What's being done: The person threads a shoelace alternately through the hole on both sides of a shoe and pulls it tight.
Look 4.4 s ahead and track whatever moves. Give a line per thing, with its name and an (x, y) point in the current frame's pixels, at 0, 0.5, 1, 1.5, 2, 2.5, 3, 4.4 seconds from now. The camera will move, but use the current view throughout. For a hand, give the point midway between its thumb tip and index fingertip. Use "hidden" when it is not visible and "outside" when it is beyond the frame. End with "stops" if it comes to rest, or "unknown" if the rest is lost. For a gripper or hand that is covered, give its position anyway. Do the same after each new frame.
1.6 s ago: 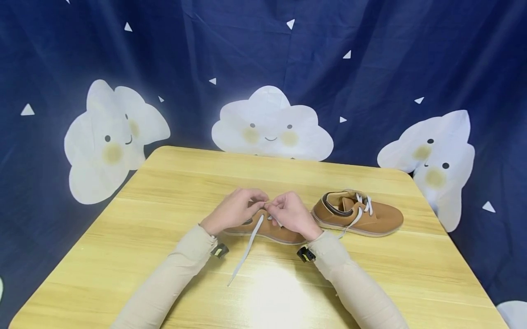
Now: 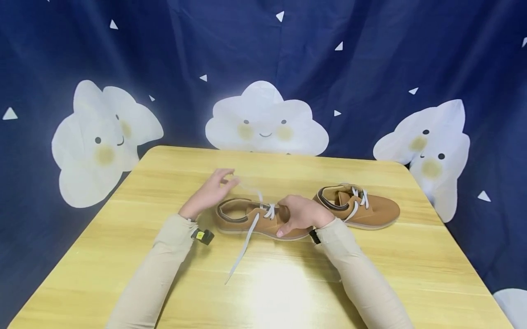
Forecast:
left hand: (234, 174) (253, 187) (260, 200) (256, 196) (254, 222) (248, 225) (254, 198) (263, 199)

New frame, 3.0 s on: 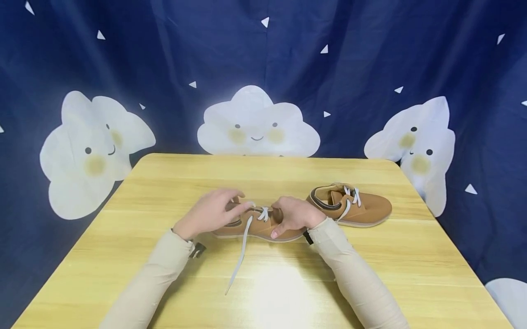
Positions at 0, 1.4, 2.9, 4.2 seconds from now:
left hand: (247, 201) (256, 202) (213, 209) (221, 227)
right hand: (270, 229) (271, 230) (295, 226) (297, 235)

